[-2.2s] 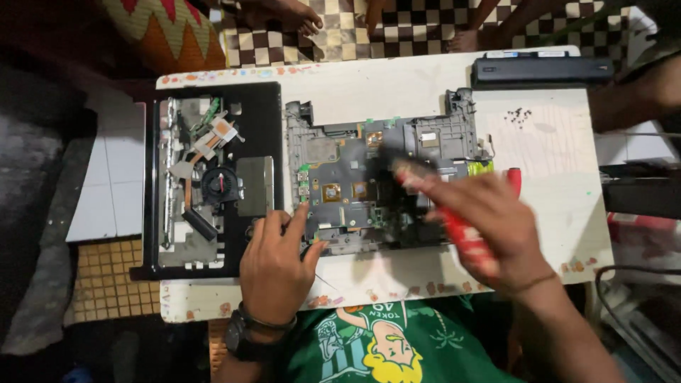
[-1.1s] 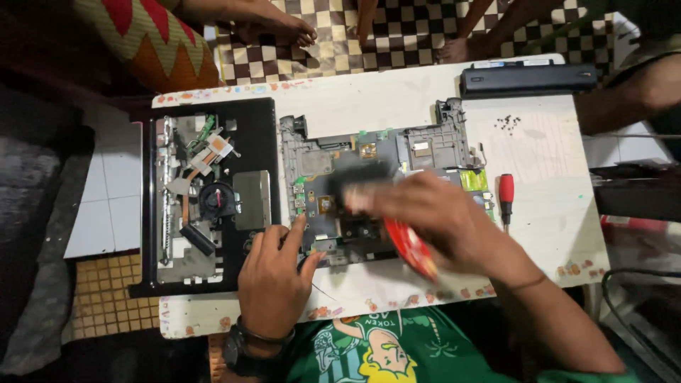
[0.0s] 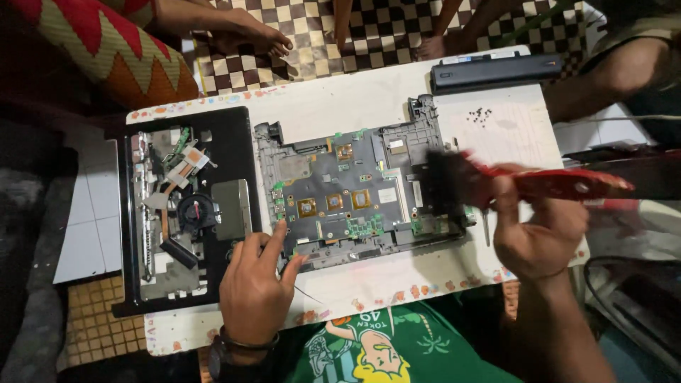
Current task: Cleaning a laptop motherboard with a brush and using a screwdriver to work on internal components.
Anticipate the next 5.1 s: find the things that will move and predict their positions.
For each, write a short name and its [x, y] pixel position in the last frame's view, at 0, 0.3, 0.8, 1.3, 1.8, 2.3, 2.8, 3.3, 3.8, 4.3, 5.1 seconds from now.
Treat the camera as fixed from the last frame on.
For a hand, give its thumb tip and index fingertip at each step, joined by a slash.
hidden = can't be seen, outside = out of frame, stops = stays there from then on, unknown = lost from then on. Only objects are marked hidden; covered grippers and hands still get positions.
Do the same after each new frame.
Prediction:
red-handled paintbrush: [511, 184] [527, 183] [550, 171] [509, 173] [464, 171] [468, 177] [440, 186] [460, 172] [378, 243] [376, 218] [330, 226]
right hand: [505, 180]/[499, 170] [535, 173]/[522, 166] [546, 163]/[535, 156] [510, 165]/[499, 163] [446, 176]/[446, 170] [433, 197]/[441, 218] [412, 208]/[432, 228] [418, 193]/[437, 215] [380, 261]/[366, 240] [407, 244]/[376, 202] [334, 255]/[339, 249]

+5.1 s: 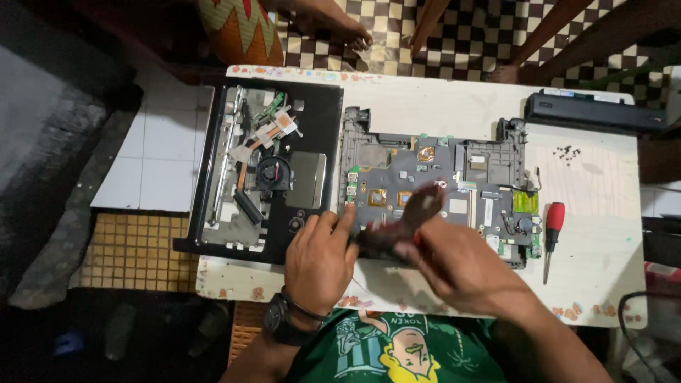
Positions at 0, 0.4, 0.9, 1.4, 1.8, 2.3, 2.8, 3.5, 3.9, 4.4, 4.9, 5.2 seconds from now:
red-handled paintbrush: [404, 223] [413, 175] [414, 180] [467, 170] [431, 202] [460, 187] [435, 206] [447, 186] [456, 175] [455, 212] [460, 190] [475, 174]
left hand: [355, 244]/[352, 205] [357, 247]/[352, 206] [353, 247]/[343, 216] [368, 251]/[344, 217] [373, 239]/[373, 213] [354, 244]/[373, 212] [367, 241]/[375, 207] stops
right hand: [405, 252]/[404, 248] [391, 215]/[401, 219] [384, 214]/[394, 220] [436, 195]/[430, 176] [444, 212]/[423, 198] [471, 199]/[464, 166] [451, 219]/[434, 193] [448, 201]/[448, 198] [466, 195]/[471, 209] [441, 241]/[432, 234] [468, 212]/[457, 199] [467, 196]/[463, 187]

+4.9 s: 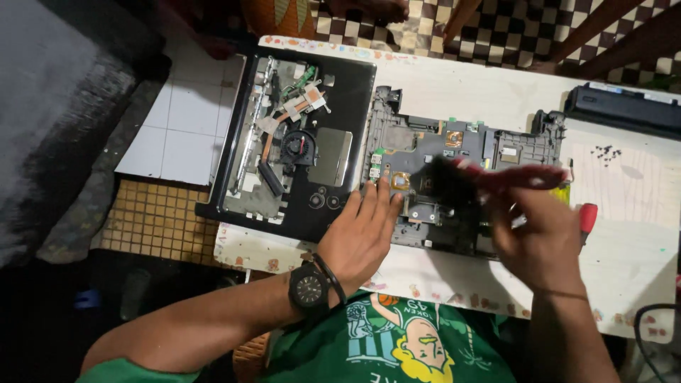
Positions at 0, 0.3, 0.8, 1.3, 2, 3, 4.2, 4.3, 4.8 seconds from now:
red-handled paintbrush: [490, 180] [508, 163] [509, 172] [523, 172] [504, 163] [521, 161] [499, 146] [479, 155] [504, 201]
right hand: [496, 203]/[486, 189] [497, 186]/[494, 176] [491, 202]/[496, 194] [510, 193]/[513, 193] [511, 181]/[512, 190] [509, 179]/[517, 185] [497, 170]/[499, 177] [494, 176]/[494, 161] [474, 228]/[480, 226]

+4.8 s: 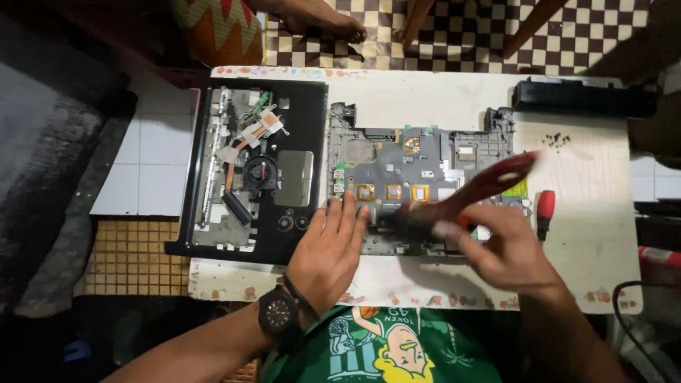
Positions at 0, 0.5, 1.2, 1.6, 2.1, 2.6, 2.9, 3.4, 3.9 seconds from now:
red-handled paintbrush: [458, 202] [536, 177] [531, 181] [499, 209] [544, 183] [505, 205] [517, 190] [484, 229] [472, 199]
right hand: [434, 232]/[440, 229] [499, 205]/[500, 183] [505, 210]/[506, 195] [501, 235]/[495, 210] [519, 213]/[524, 208] [500, 230]/[500, 219] [511, 217]/[521, 209] [471, 255]/[488, 265] [471, 229]/[472, 219]

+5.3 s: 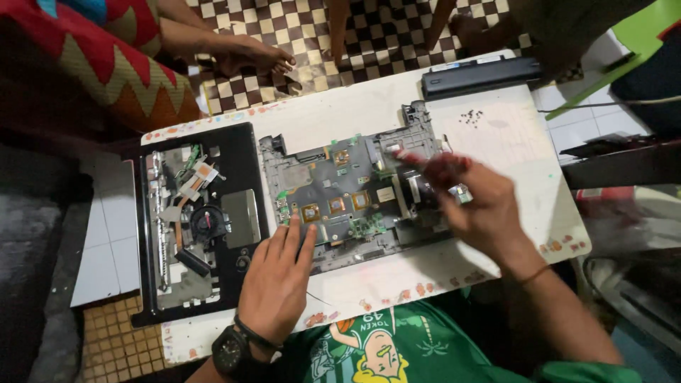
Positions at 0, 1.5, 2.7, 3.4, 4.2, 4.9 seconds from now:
red-handled paintbrush: [431, 170] [592, 226] [529, 176] stops
left hand: [304, 262]/[314, 225] [296, 262]/[308, 230] [306, 275]/[312, 241] stops
right hand: [430, 189]/[426, 171] [553, 184]/[545, 159] [552, 179]/[557, 164] [488, 187]/[491, 174] [475, 186]/[484, 175] [494, 184]/[480, 167]

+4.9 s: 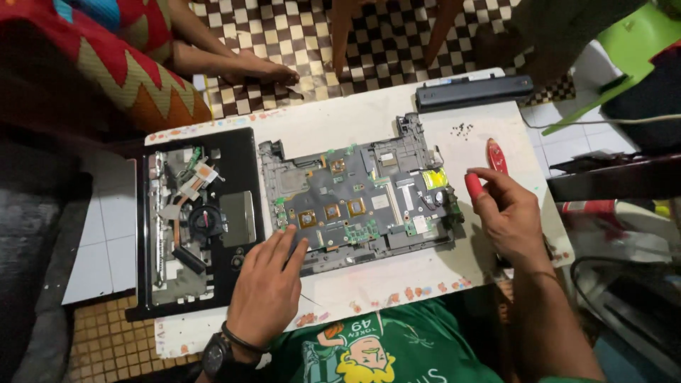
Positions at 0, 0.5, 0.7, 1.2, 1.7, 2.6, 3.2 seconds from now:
red-handled screwdriver: [475, 189] [462, 195] [454, 196] [425, 222] [432, 215] [425, 215] [446, 200]
left hand: [296, 273]/[305, 240] [292, 270]/[306, 238] [291, 267]/[305, 237] [290, 269]/[304, 237] [289, 269]/[305, 238] [297, 268]/[298, 239] [306, 266]/[293, 234]
right hand: [480, 191]/[468, 174] [469, 187]/[467, 179] [467, 192]/[465, 182] [437, 219]/[434, 210] [451, 212]/[446, 202] [442, 210]/[440, 200] [468, 189]/[463, 188]

